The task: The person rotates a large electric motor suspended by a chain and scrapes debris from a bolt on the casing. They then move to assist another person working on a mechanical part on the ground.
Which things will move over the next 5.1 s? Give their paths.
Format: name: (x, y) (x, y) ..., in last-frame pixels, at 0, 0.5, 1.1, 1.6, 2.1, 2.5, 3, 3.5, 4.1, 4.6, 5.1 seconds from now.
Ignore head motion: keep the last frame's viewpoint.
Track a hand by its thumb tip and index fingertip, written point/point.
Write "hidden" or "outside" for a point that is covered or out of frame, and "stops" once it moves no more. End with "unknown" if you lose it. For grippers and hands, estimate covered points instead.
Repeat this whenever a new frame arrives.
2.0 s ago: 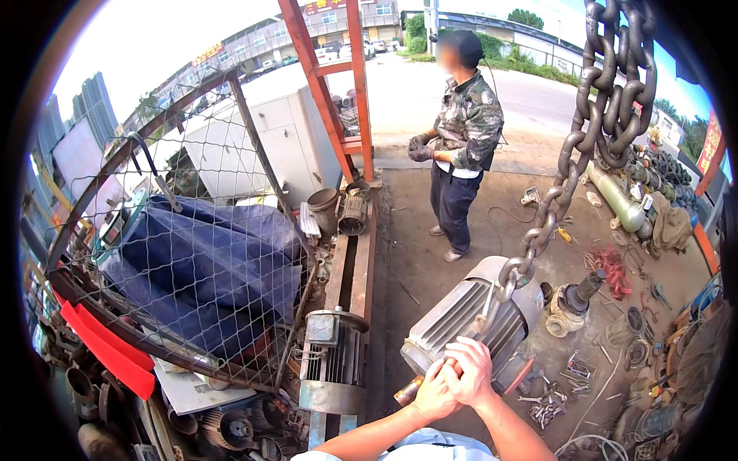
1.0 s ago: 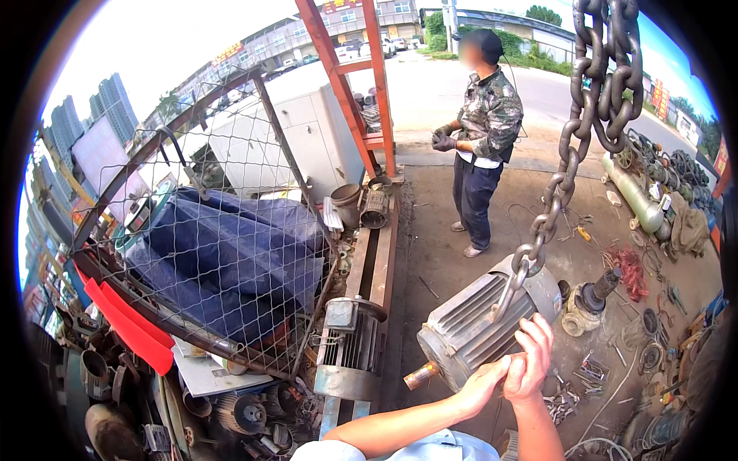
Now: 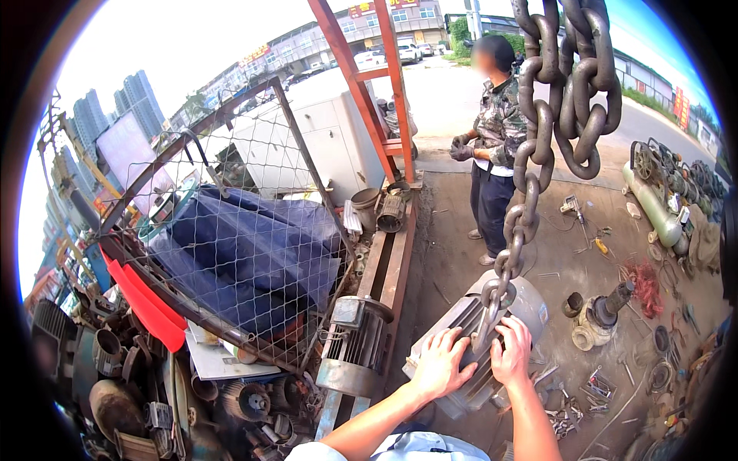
large grey finned electric motor: (479, 340) (477, 334) (473, 330) (476, 327) stops

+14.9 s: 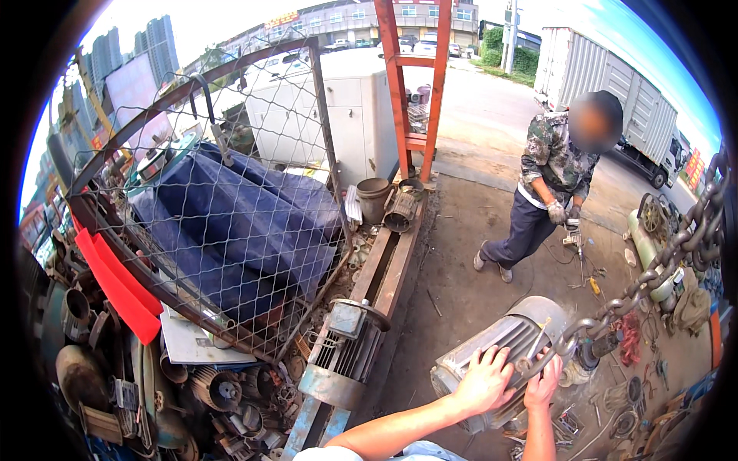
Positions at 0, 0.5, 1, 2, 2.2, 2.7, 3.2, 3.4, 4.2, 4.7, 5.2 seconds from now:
large grey finned electric motor: (500, 361) (501, 359) (499, 357) (497, 359) (497, 361) (497, 364) (497, 365) (496, 365) (497, 367) (504, 385) (496, 387)
left hand: (510, 391)/(506, 367) (511, 389)/(506, 364) (509, 386)/(505, 362) (506, 389)/(503, 364) (506, 391)/(502, 366) (505, 393)/(502, 369) (504, 396)/(501, 372) (503, 397)/(501, 372) (492, 397)/(496, 369) (476, 387)/(492, 362) (474, 368)/(488, 350)
right hand: (535, 367)/(542, 354) (535, 364)/(541, 353) (533, 362)/(540, 351) (531, 365)/(537, 355) (530, 366)/(536, 357) (531, 369)/(537, 360) (531, 372)/(537, 364) (530, 373)/(537, 365) (526, 378)/(535, 365) (515, 460)/(523, 453) outside

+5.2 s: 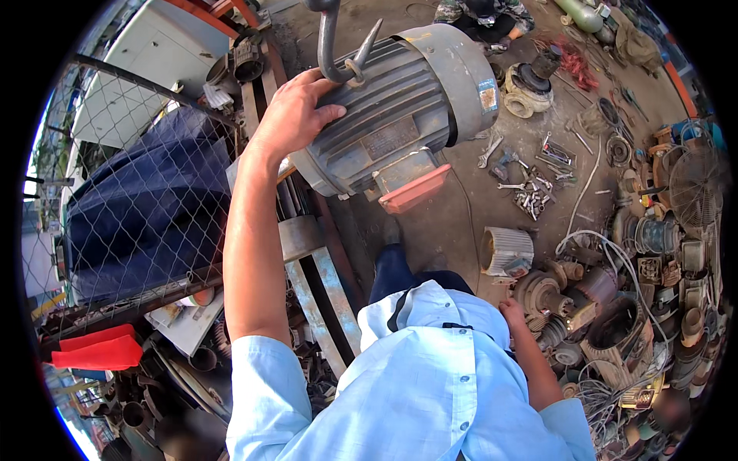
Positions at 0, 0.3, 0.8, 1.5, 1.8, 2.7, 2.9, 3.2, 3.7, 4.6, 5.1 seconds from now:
large grey finned electric motor: (390, 113) (388, 109) (385, 110) (401, 96) (402, 93) (408, 89) (408, 85) (410, 87) (395, 100) (390, 131) (389, 128)
left hand: (339, 107)/(342, 80) (339, 127)/(325, 93) (354, 147)/(338, 94) (366, 130)/(348, 86) (363, 126)/(351, 82) (389, 114)/(352, 69) (383, 116)/(352, 71) (378, 119)/(356, 72) (281, 155)/(277, 144) (369, 238)/(355, 234) (373, 241)/(365, 237)
right hand: (499, 304)/(499, 301) (508, 298)/(507, 296) (492, 290)/(492, 287) (489, 293)/(489, 292) (491, 293)/(491, 291) (492, 288)/(493, 287) stops

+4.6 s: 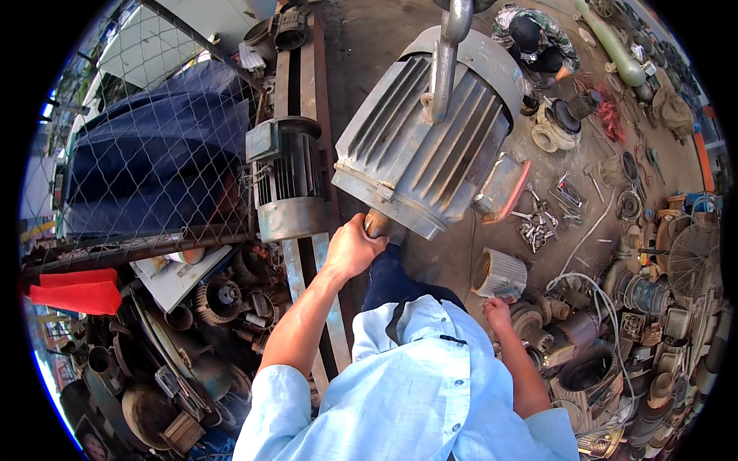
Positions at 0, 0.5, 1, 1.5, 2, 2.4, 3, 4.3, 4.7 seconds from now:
large grey finned electric motor: (429, 136) (430, 134) (436, 128) (434, 122) (435, 114) (448, 105) (480, 118) (456, 118) (444, 116)
left hand: (383, 237)/(369, 229) (388, 240)/(379, 234) (453, 256)/(437, 251) (440, 241)/(447, 210) (441, 227)/(457, 201) (450, 199)/(467, 173) (450, 177)/(464, 128) (471, 142)/(476, 104) (464, 151)/(469, 111)
right hand: (485, 302)/(483, 302) (482, 306)/(481, 305) (485, 271)/(482, 267) (464, 229)/(467, 227) (468, 223)/(473, 213) (482, 201)/(494, 181) (497, 236)/(519, 222) (503, 201)/(512, 190) (495, 141)/(505, 136)

